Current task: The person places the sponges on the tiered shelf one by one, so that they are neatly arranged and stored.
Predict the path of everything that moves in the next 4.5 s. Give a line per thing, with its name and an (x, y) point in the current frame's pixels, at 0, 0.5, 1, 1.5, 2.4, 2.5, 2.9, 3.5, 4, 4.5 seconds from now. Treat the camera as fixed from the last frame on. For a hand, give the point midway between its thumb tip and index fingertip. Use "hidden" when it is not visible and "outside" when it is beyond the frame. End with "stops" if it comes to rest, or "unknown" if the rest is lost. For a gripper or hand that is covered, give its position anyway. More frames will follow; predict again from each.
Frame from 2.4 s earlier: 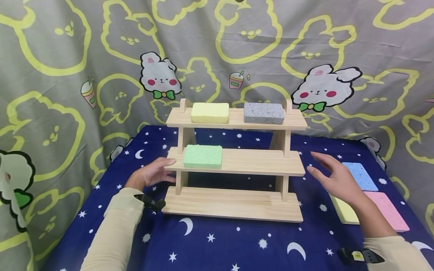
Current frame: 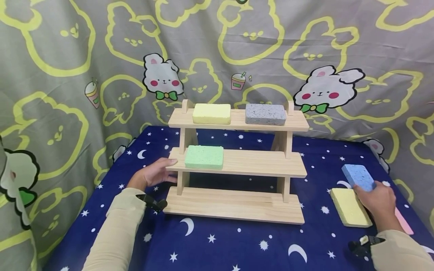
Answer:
blue sponge: (359, 178) (359, 179) (358, 176) (353, 169) (334, 157) (330, 156) (316, 158) (286, 159) (270, 161) (263, 160)
right hand: (372, 186) (371, 187) (370, 182) (365, 175) (348, 164) (345, 163) (331, 163) (298, 165) (282, 165) (273, 163)

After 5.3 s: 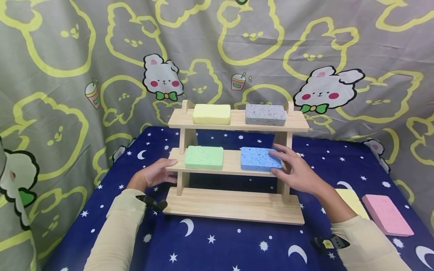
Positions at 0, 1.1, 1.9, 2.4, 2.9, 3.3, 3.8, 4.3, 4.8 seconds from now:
yellow sponge: (353, 202) (353, 202) (345, 203) (348, 207) (349, 207) (349, 207) (340, 207) (324, 206) (314, 207)
right hand: (272, 162) (315, 178) (342, 193) (356, 205) (354, 214) (355, 215) (349, 215) (332, 214) (321, 216)

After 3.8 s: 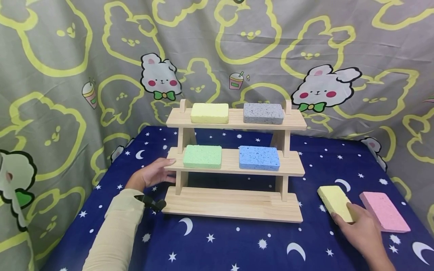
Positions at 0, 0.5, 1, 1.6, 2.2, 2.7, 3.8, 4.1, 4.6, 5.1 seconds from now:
yellow sponge: (337, 204) (321, 203) (312, 204) (297, 204) (274, 206) (248, 206) (214, 202) (207, 201) (202, 200) (201, 199)
right hand: (346, 212) (330, 212) (319, 214) (302, 212) (279, 215) (253, 214) (219, 207) (212, 206) (208, 204) (206, 204)

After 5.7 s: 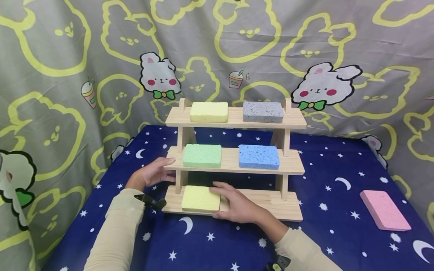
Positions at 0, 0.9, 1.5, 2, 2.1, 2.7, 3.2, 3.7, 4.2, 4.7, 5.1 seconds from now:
pink sponge: (385, 210) (385, 210) (385, 210) (385, 210) (385, 210) (385, 210) (381, 207) (383, 208) (382, 208) (379, 208) (368, 205)
right hand: (211, 203) (233, 200) (261, 203) (296, 204) (303, 203) (355, 201) (385, 209) (394, 216) (394, 219) (392, 218) (381, 213)

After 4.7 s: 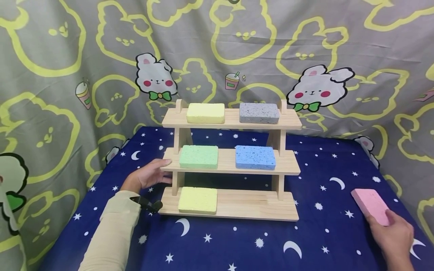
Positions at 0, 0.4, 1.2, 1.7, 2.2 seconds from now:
pink sponge: (372, 207) (361, 203) (333, 196) (320, 195) (311, 198)
right hand: (385, 216) (374, 211) (344, 203) (329, 202) (321, 204)

